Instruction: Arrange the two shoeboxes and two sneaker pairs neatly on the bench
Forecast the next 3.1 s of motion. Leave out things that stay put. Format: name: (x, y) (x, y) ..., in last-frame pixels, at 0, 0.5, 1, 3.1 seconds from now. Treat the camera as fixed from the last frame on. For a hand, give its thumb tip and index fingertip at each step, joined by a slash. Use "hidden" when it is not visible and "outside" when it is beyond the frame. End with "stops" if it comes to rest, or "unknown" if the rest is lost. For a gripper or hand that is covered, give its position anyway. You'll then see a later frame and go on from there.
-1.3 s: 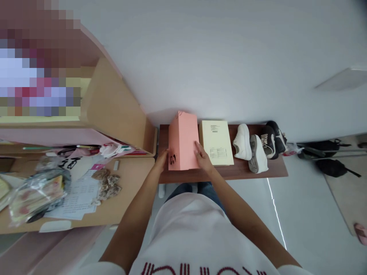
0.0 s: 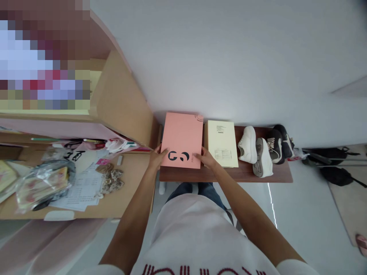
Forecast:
left hand: (169, 149)/(166, 145) (171, 150)/(166, 145) (171, 148)/(165, 141) (228, 152)/(219, 148)

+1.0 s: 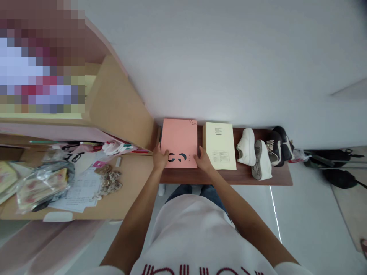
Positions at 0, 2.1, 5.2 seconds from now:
left hand: (169, 150)/(162, 143) (225, 154)/(217, 150) (210, 149)/(202, 145)

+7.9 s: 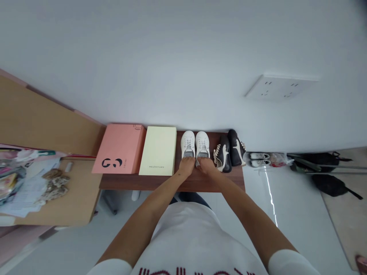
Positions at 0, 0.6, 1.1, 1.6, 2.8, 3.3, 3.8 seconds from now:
left hand: (192, 166)/(194, 163) (193, 163)/(193, 160) (217, 175)/(217, 168) (222, 172)/(220, 169) (224, 165)/(226, 164) (225, 167)/(225, 164) (198, 164)/(201, 160)
right hand: (198, 167)/(198, 163) (199, 166)/(199, 163) (238, 165)/(237, 161) (234, 165)/(237, 161) (233, 167)/(233, 163) (232, 167)/(233, 163) (223, 169)/(222, 164)

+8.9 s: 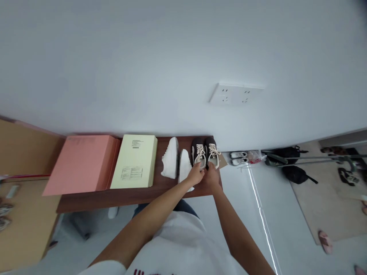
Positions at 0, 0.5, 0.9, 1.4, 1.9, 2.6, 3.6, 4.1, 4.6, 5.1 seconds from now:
pink shoebox: (82, 163) (82, 163) (82, 163) (82, 163) (82, 163) (83, 165) (93, 164) (91, 165) (84, 166) (71, 168)
black sneaker with white stripe: (199, 154) (203, 160) (202, 161) stops

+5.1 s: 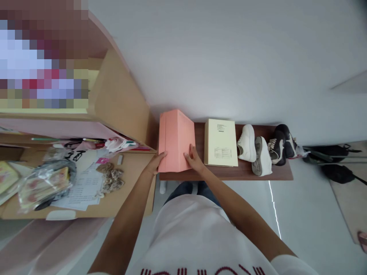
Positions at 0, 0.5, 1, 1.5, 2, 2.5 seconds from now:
pink shoebox: (177, 141) (179, 141) (187, 140) (183, 141) stops
left hand: (168, 152)/(170, 150) (178, 152)/(174, 145) (174, 145)/(179, 151) (171, 150)/(171, 150) (169, 147)/(167, 145) (170, 147)/(167, 144)
right hand: (184, 153)/(190, 144) (184, 153)/(190, 142) (200, 153)/(200, 143) (195, 151)/(198, 146) (193, 148)/(194, 147) (193, 147)/(193, 146)

